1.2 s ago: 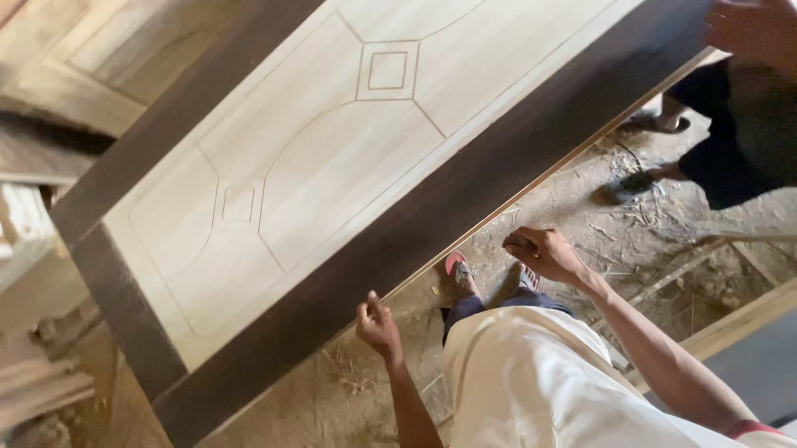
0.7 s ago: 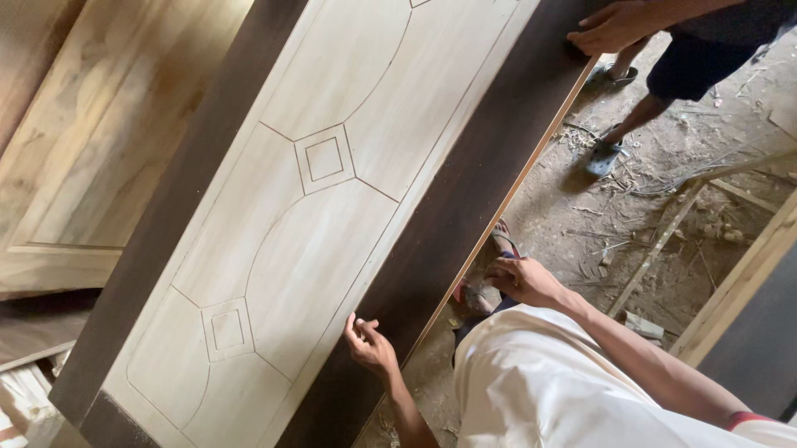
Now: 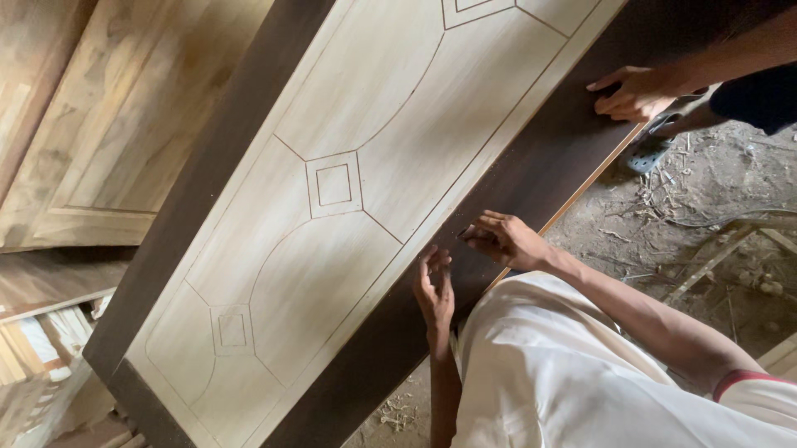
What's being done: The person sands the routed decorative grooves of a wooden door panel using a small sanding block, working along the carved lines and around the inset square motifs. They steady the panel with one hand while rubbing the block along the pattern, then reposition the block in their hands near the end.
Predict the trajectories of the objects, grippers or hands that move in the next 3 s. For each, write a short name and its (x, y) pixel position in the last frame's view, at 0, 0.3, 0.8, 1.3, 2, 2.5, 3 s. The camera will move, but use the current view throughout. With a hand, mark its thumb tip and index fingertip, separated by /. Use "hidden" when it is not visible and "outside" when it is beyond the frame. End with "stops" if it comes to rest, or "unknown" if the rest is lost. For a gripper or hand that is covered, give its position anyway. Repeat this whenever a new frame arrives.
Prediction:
small folded reddish sandpaper piece: (472, 234) (455, 245) (456, 250) (465, 249) (439, 233) (433, 237) (440, 236)
left hand: (443, 260)/(436, 246) (459, 252)/(448, 229) (445, 248)/(443, 231) (397, 274)/(407, 263) (437, 236)/(437, 217) (430, 248)/(422, 226) (435, 244)/(429, 251)
right hand: (473, 245)/(465, 235) (462, 256)/(446, 237) (449, 261)/(436, 248) (456, 261)/(440, 248) (447, 250)/(435, 237) (446, 238)/(440, 243) (456, 240)/(459, 232)

